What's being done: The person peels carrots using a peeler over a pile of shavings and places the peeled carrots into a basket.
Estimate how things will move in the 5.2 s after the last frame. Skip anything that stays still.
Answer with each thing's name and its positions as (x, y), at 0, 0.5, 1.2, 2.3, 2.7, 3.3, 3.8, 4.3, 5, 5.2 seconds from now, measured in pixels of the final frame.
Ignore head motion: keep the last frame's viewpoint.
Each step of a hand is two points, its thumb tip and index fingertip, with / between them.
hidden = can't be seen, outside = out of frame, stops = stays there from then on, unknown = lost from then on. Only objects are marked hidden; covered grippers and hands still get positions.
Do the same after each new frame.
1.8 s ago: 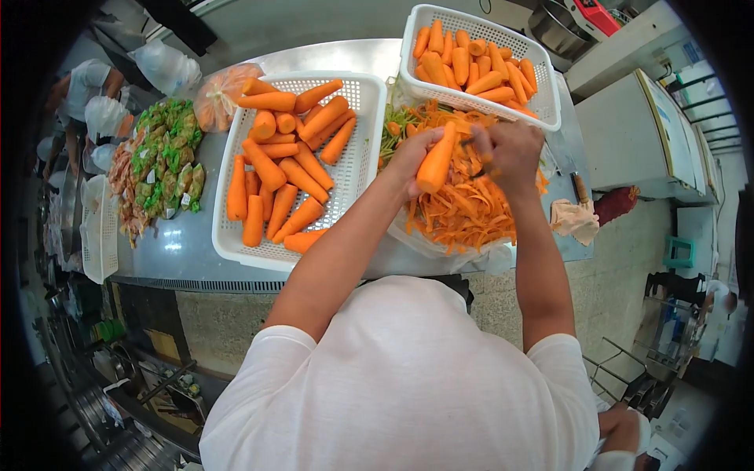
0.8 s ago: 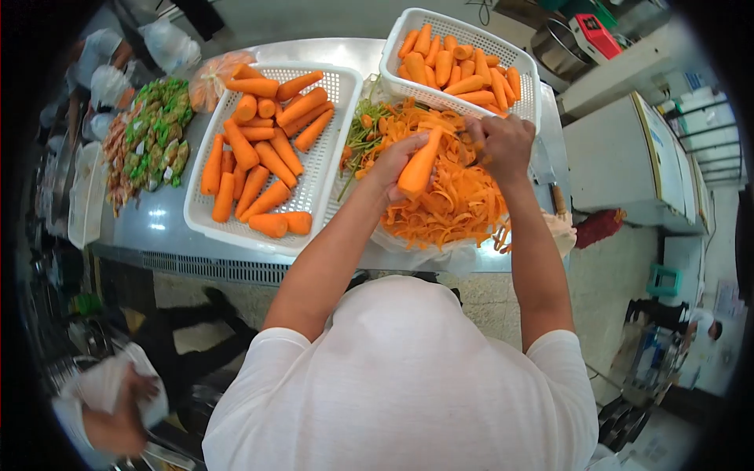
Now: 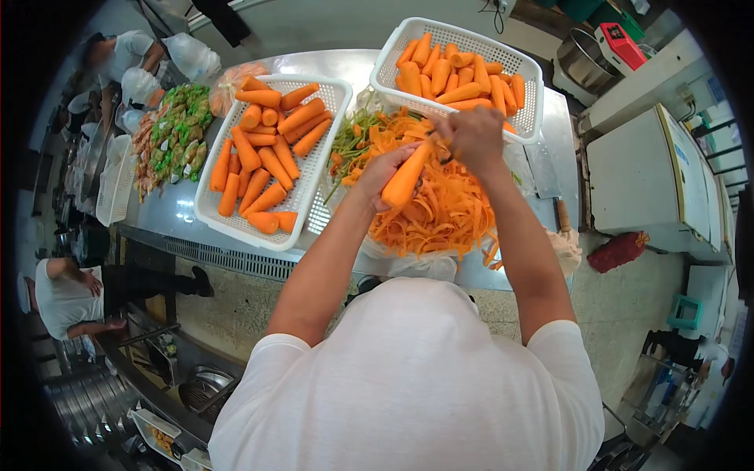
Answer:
black vegetable peeler: (442, 147) (430, 153) (492, 199) (476, 198) (444, 185) (455, 170) (451, 166) (450, 167) (441, 159) (437, 169)
tapered carrot: (406, 174) (402, 180) (456, 77) stops
short thick carrot: (263, 221) (263, 221) (263, 221) (295, 173) (416, 203) (420, 197) (417, 194) stops
left hand: (407, 146)/(424, 145) (405, 147)/(419, 154) (413, 74)/(420, 76) (286, 146)/(296, 149) (413, 171)/(425, 181) (419, 167)/(429, 179) (415, 165)/(422, 173) (407, 161)/(421, 172) stops
right hand: (435, 121)/(454, 129) (421, 134)/(441, 144) (499, 177)/(500, 189) (483, 172)/(487, 196) (448, 155)/(458, 171) (454, 141)/(460, 161) (450, 140)/(455, 161) (449, 139)/(454, 163) (441, 136)/(450, 158) (439, 138)/(446, 162)

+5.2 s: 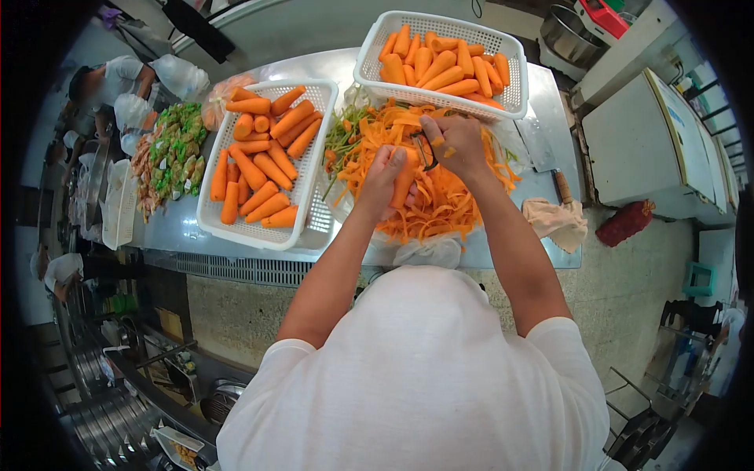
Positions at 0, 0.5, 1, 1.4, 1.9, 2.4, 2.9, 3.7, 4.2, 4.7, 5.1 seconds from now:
black vegetable peeler: (426, 150) (425, 156) (455, 155) (470, 156) (433, 162) (439, 134) (442, 130) (429, 126) (443, 128) stops
short thick carrot: (403, 177) (403, 183) (397, 187) (386, 131) (407, 172) (399, 167) (398, 170) (396, 169) (394, 169) (388, 171) (388, 174)
left hand: (395, 146)/(409, 155) (392, 149)/(411, 164) (402, 148)/(410, 164) (371, 102)/(396, 113) (399, 141)/(416, 147) (392, 142)/(411, 147) (397, 144)/(413, 152) (390, 140)/(405, 147) stops
right hand: (423, 118)/(434, 142) (421, 124)/(426, 142) (454, 127)/(463, 148) (476, 129)/(480, 152) (417, 139)/(439, 144) (430, 115)/(448, 124) (431, 110)/(447, 119) (421, 115)/(439, 121) (428, 109)/(449, 120) stops

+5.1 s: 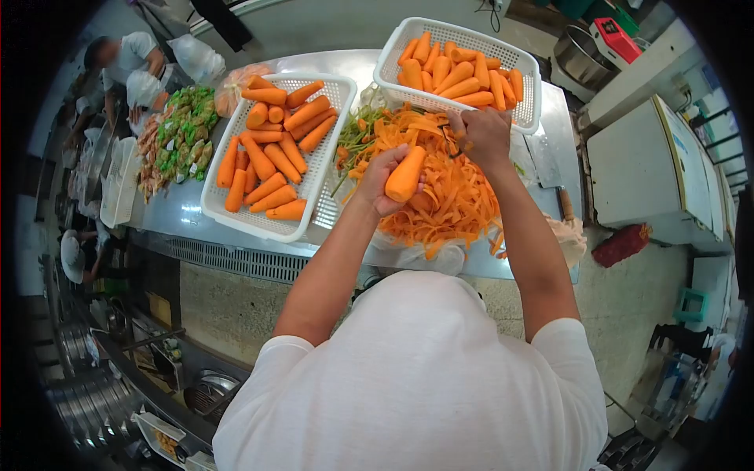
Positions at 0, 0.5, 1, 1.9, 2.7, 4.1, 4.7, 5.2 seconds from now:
black vegetable peeler: (456, 139) (452, 152) (439, 159) (446, 159) (434, 161) (480, 170) (468, 173) (459, 134)
short thick carrot: (405, 174) (408, 171) (408, 168) (408, 168) (403, 171) (426, 200) (410, 177) (403, 180)
left hand: (404, 147)/(420, 154) (402, 144)/(419, 152) (401, 140)/(415, 147) (404, 141)/(414, 146) (402, 145)/(412, 149) (441, 186)/(426, 166) (412, 166)/(423, 158) (397, 162)/(416, 157)
right hand: (450, 115)/(465, 132) (444, 127)/(461, 140) (433, 134)/(451, 149) (442, 131)/(458, 146) (425, 130)/(441, 145) (490, 145)/(492, 166) (474, 143)/(479, 166) (454, 113)/(467, 130)

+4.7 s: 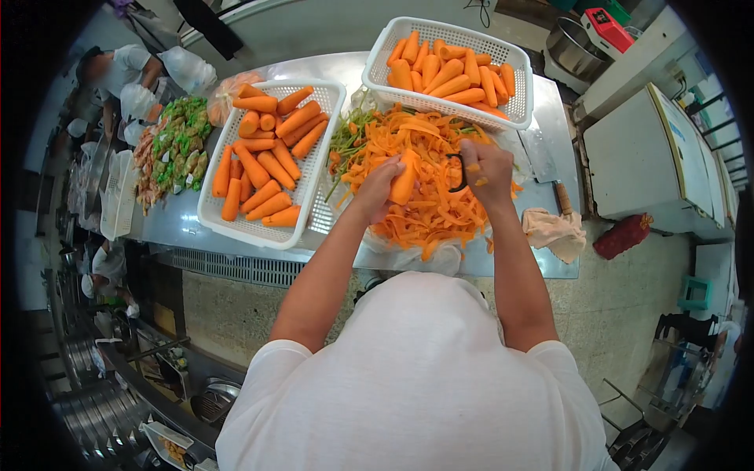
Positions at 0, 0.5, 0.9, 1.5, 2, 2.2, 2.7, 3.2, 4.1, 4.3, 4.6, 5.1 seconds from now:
black vegetable peeler: (459, 172) (449, 133) (482, 171) (511, 167) (503, 153) (536, 174) (551, 206) (526, 180) (420, 176) (436, 178) (475, 174) (460, 147)
short thick carrot: (404, 178) (397, 181) (391, 176) (408, 57) stops
long carrot: (222, 172) (222, 172) (222, 172) (222, 172) (222, 172) (222, 172) (222, 172) (222, 172) (235, 171) (242, 179) (251, 153) (411, 161)
left hand: (402, 167)/(414, 159) (387, 165)/(406, 158) (385, 153)/(405, 154) (432, 179)/(422, 177) (417, 233)/(409, 222) (462, 195)/(457, 176) (508, 241)/(508, 234) (426, 163)/(415, 139) (243, 184)/(228, 188) (239, 169)/(245, 180) (235, 157)/(253, 132) (403, 146)/(416, 141)
right hand: (463, 141)/(470, 164) (443, 112)/(457, 128) (490, 145)/(489, 167) (527, 152)/(517, 169) (507, 143)/(511, 156) (542, 165)/(538, 181) (557, 197)/(550, 214) (532, 169)/(523, 185) (419, 163)/(426, 184) (436, 163)/(442, 184) (480, 160)/(478, 180) (465, 125)/(472, 143)

